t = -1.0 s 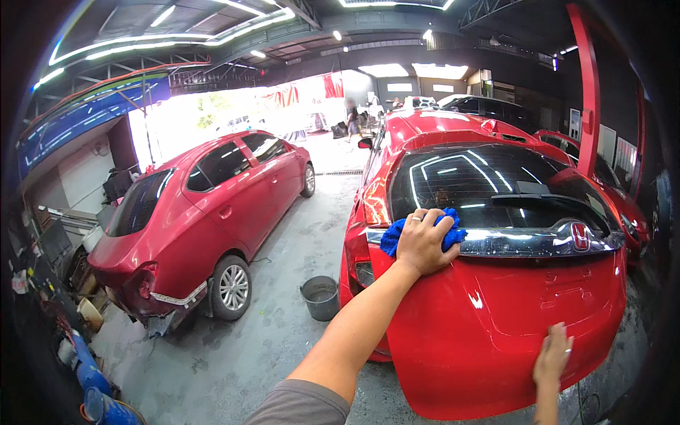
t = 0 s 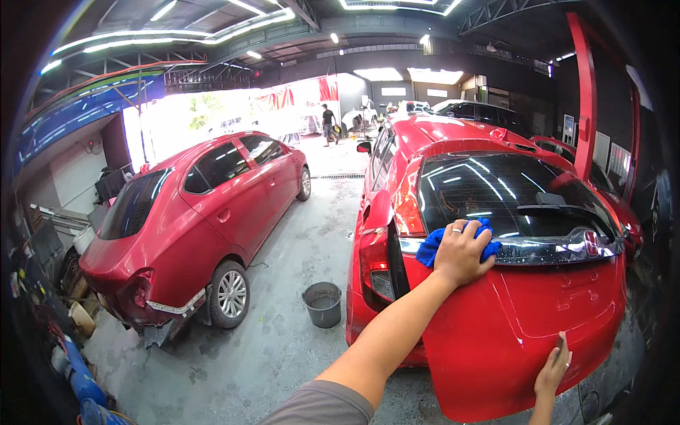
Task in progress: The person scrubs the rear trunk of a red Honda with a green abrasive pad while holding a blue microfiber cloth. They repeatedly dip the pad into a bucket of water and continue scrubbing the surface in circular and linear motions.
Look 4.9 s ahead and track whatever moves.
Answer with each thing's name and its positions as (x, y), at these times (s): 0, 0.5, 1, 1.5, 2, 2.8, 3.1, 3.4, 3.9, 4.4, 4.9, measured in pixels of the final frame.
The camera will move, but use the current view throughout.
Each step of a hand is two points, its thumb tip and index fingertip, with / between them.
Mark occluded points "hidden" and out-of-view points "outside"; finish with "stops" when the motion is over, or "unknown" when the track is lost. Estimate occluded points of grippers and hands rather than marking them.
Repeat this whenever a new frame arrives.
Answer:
blue microfiber cloth: (457, 242) (456, 244) (476, 285) (553, 333) (560, 331) (490, 289) stops
green abrasive pad: (559, 346) (582, 356) (603, 365) (609, 373) (592, 334) (529, 352) (579, 335) (552, 345) hidden hidden hidden
left hand: (491, 256)/(486, 235) (491, 255)/(488, 235) (508, 296)/(502, 291) (572, 345)/(571, 337) (579, 340)/(578, 329) (512, 298)/(511, 286) stops
right hand: (558, 347)/(565, 335) (592, 358)/(586, 348) (612, 362)/(606, 351) (619, 366)/(615, 369) (592, 333)/(595, 319) (532, 357)/(536, 338) (577, 334)/(579, 324) (552, 345)/(555, 330) (577, 331)/(578, 321) (570, 318)/(572, 306) (565, 321)/(568, 309)

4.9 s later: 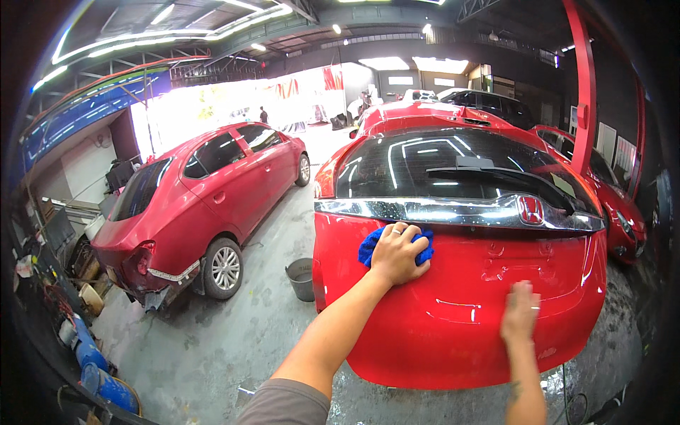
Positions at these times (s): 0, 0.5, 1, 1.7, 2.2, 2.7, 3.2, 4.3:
blue microfiber cloth: (394, 246) (394, 247) (396, 245) (392, 245) (397, 245) (391, 248) (398, 247) (501, 285)
green abrasive pad: hidden hidden hidden (440, 302) (476, 289) (499, 316) (423, 325) (566, 270)
left hand: (428, 259)/(424, 248) (428, 259)/(424, 247) (428, 259)/(424, 246) (420, 260)/(416, 247) (420, 257)/(418, 248) (416, 256)/(413, 247) (419, 256)/(418, 246) (515, 293)/(512, 290)
right hand: (509, 299)/(515, 286) (509, 296)/(516, 282) (514, 296)/(521, 283) (454, 307)/(457, 288) (484, 296)/(489, 275) (504, 320)/(506, 306) (438, 328)/(441, 307) (559, 280)/(561, 259)

